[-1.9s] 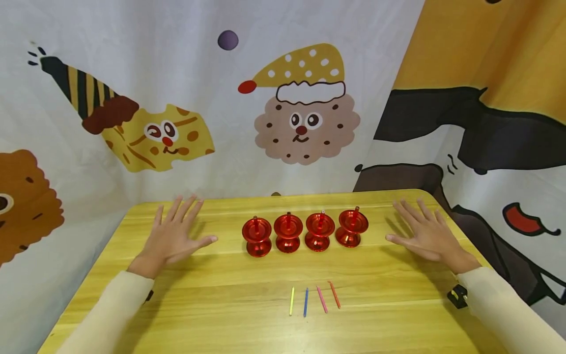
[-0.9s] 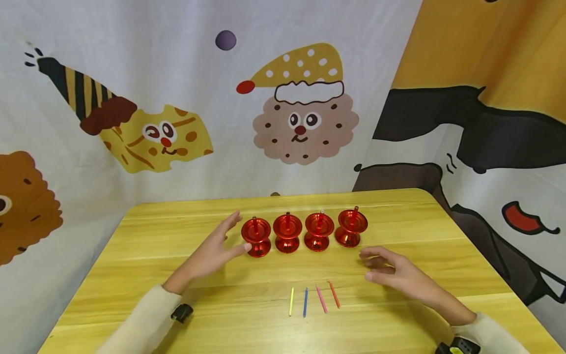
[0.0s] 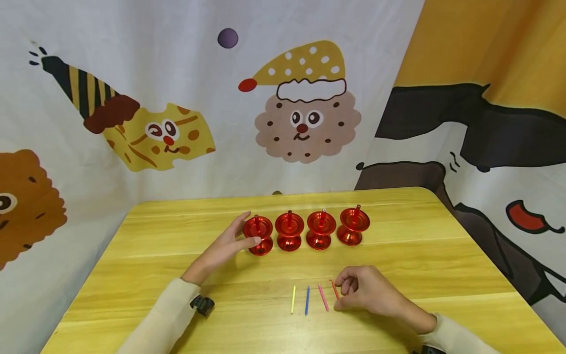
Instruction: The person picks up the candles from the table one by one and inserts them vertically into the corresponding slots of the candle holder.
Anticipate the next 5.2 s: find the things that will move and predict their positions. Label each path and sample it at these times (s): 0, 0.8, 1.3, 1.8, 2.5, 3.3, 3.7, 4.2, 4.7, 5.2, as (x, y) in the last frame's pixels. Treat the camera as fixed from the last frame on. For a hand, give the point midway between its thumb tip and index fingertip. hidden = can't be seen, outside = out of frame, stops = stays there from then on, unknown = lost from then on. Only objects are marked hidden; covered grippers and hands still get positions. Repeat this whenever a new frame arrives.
thin red candle: (336, 292) (330, 292) (328, 285) (321, 271) (297, 238) (278, 214) (269, 206) (262, 208) stops
right hand: (337, 299) (339, 298) (336, 293) (324, 276) (301, 247) (277, 222) (268, 213) (263, 215) stops

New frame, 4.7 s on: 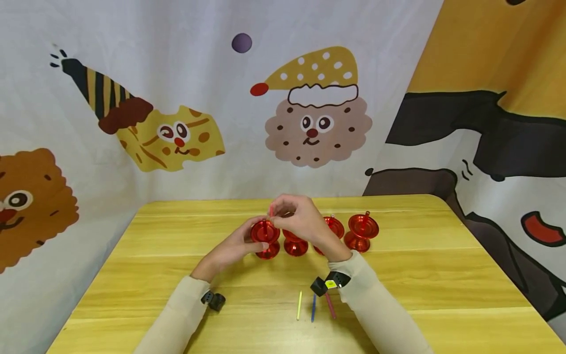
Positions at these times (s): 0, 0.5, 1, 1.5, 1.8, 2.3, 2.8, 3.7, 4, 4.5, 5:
thin red candle: (271, 211) (269, 213) (267, 211) (266, 212) (266, 212) (265, 214) (265, 215) (264, 215) (258, 214) stops
left hand: (268, 230) (268, 230) (269, 230) (268, 231) (268, 231) (268, 230) (268, 230) (268, 231) (265, 230) (254, 214) (257, 209)
right hand: (271, 219) (268, 217) (266, 214) (266, 214) (266, 214) (265, 213) (264, 216) (264, 216) (267, 213) (281, 211) (311, 232)

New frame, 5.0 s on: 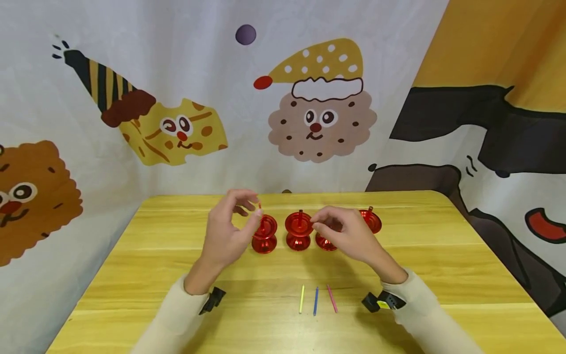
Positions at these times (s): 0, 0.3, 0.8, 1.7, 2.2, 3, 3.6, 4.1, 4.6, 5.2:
thin pink candle: (333, 300) (333, 300) (333, 299) (336, 294) (334, 281) (318, 218) (309, 204) (305, 204) stops
left hand: (261, 204) (296, 229) (302, 225) stops
right hand: (314, 227) (330, 247) (335, 297) (343, 301) (341, 288) (320, 228) (309, 208) (306, 207) stops

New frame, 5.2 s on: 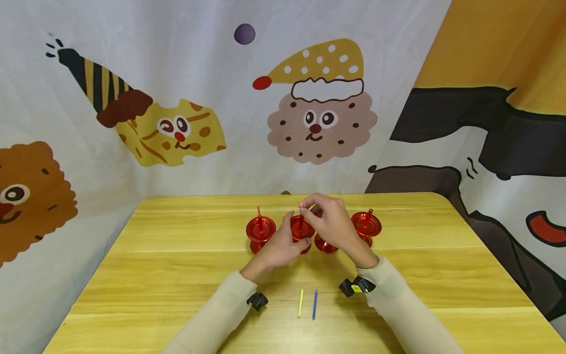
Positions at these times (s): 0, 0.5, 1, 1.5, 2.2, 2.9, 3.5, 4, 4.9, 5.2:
left hand: (302, 225) (302, 225) (301, 224) (302, 225) (303, 225) (303, 226) (302, 225) (298, 223) (319, 240) (331, 236)
right hand: (303, 210) (303, 211) (303, 211) (304, 211) (303, 213) (303, 212) (303, 213) (315, 223) (318, 312) (323, 311)

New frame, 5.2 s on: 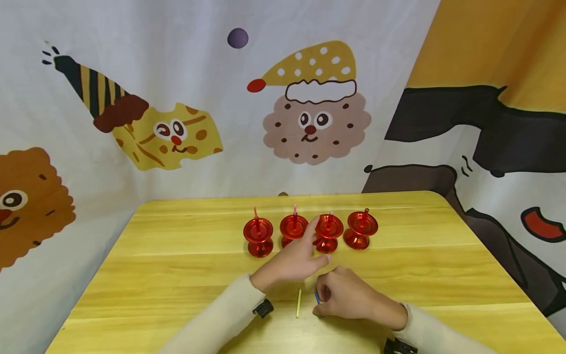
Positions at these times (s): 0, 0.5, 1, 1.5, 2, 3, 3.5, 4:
thin blue candle: (317, 298) (321, 300) (335, 296) (354, 258) (346, 213) (339, 206) stops
left hand: (327, 236) (331, 230) (335, 225) stops
right hand: (320, 311) (332, 307) (346, 302) (360, 266) (347, 217) (341, 209) stops

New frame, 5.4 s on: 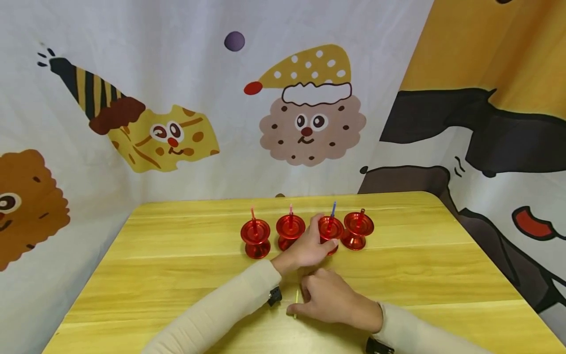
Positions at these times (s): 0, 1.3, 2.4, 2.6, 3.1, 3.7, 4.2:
thin yellow candle: (296, 300) hidden (381, 229) (377, 220) (381, 205) stops
left hand: (332, 225) (356, 246) (363, 231) (364, 230) (367, 228) stops

